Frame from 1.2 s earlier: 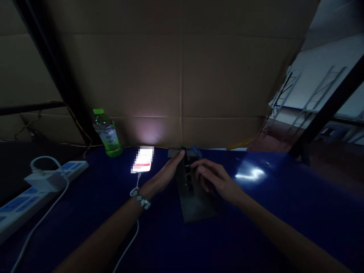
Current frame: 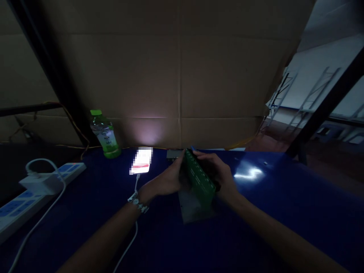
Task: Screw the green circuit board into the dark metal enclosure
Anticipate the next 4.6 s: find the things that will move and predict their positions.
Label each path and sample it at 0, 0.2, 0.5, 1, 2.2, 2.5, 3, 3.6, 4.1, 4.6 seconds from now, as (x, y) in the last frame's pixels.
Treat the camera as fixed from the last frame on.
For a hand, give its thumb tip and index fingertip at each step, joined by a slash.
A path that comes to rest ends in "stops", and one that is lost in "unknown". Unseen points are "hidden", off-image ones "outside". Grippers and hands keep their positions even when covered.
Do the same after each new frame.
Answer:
green circuit board: (199, 179) (194, 174) (195, 174) (190, 159) (195, 174) (185, 171) (188, 173) (184, 175) (187, 169) (199, 178)
left hand: (195, 190)/(197, 151) (194, 184)/(187, 146) (190, 177)/(183, 142) (178, 164)/(172, 131) (184, 155)/(187, 162) (184, 155)/(193, 166) (178, 150)/(190, 156) (183, 153)/(193, 166) (189, 159)/(196, 157) (194, 188)/(197, 152)
right hand: (199, 170)/(200, 160) (196, 167)/(196, 160) (196, 166)/(193, 168) (203, 167)/(203, 171) (202, 166)/(208, 162) (197, 172)/(196, 169) (196, 166)/(199, 173) (197, 166)/(195, 170) (194, 171)/(194, 168) (199, 169)/(198, 159)

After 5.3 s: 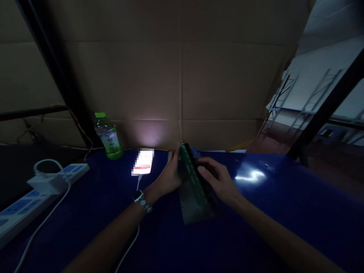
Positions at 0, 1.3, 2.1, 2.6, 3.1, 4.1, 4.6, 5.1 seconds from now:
green circuit board: (195, 175) (205, 186) (186, 173) (189, 176) (188, 174) (197, 165) (191, 177) (195, 176)
left hand: (189, 176)/(182, 141) (193, 164)/(189, 146) (183, 154)/(195, 165) (178, 151)/(189, 156) (184, 154)/(193, 162) (191, 185)/(195, 161) (197, 180)/(193, 152) (189, 175)/(185, 144)
right hand: (198, 169)/(194, 165) (199, 181)/(194, 174) (197, 173)/(197, 174) (195, 170)/(198, 176) (198, 169)/(192, 173) (199, 168)/(197, 160) (194, 171)/(191, 158) (197, 168)/(195, 168)

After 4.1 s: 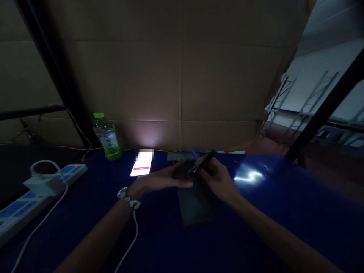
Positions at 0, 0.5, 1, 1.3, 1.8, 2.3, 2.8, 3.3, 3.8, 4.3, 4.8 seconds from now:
green circuit board: (196, 167) (191, 179) (195, 178) (191, 166) (195, 178) (204, 185) (194, 176) (179, 174) (196, 176) (204, 187) (191, 189)
left hand: (190, 186)/(195, 162) (196, 181)/(193, 154) (189, 177)/(185, 145) (178, 169)/(174, 136) (183, 161)/(179, 136) (198, 173)/(189, 146) (181, 154)/(185, 158) (177, 152)/(194, 161) (183, 154)/(186, 154) (182, 153)/(192, 151) (184, 164)/(182, 172)
right hand: (199, 169)/(197, 161) (194, 172)/(190, 160) (196, 170)/(195, 169) (203, 168)/(207, 175) (198, 178)/(197, 175) (202, 186)/(196, 177) (201, 175)/(207, 167) (196, 180)/(193, 168) (201, 167)/(200, 163) unknown

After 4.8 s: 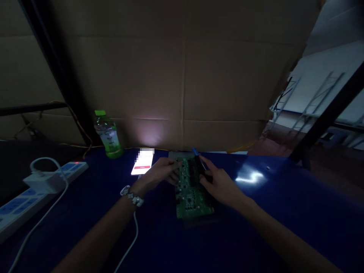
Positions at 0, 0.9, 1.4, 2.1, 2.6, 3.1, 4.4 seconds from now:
green circuit board: (192, 190) (191, 201) (191, 200) (194, 195) stops
blue-handled screwdriver: (201, 161) (201, 161) (201, 161) (201, 161) (201, 161) (204, 165) (219, 161)
left hand: (185, 164)/(183, 172) (185, 179)/(180, 188) (178, 165)/(178, 168) (178, 166)/(182, 167) (172, 167)/(173, 168) (171, 168)/(173, 170) (181, 174)/(181, 175)
right hand: (202, 177)/(199, 158) (192, 187)/(197, 185) (192, 189)/(196, 192) (205, 183)/(203, 176) (205, 176)/(207, 173) (208, 172)/(209, 174) (204, 165)/(204, 166)

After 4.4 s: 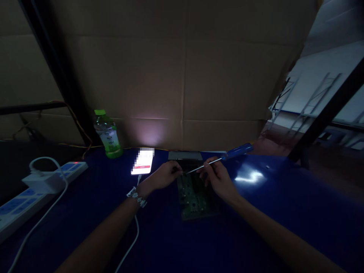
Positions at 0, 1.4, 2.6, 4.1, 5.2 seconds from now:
blue-handled screwdriver: (221, 159) (220, 155) (188, 135) stops
left hand: (182, 173)/(182, 174) (185, 177)/(189, 178) (184, 162)/(184, 164) (183, 161)/(186, 163) (187, 159)/(185, 160)
right hand: (205, 163)/(205, 165) (204, 162)/(205, 164) (181, 148)/(183, 152) (181, 149)/(180, 150) (181, 148)/(186, 151)

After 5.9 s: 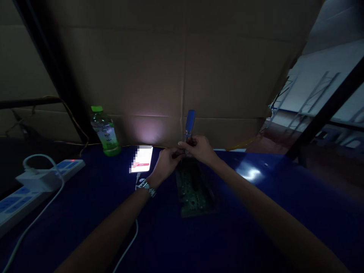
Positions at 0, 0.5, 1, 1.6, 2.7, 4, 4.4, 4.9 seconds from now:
blue-handled screwdriver: (188, 135) (185, 135) (185, 134) (185, 136) (190, 138) (219, 149) stops
right hand: (180, 144)/(184, 146) (177, 145)/(183, 148) (184, 140)/(180, 139) (186, 136)/(184, 137) (181, 143)/(179, 153) (212, 148)/(209, 154) (212, 148)/(208, 154) (209, 149)/(206, 155)

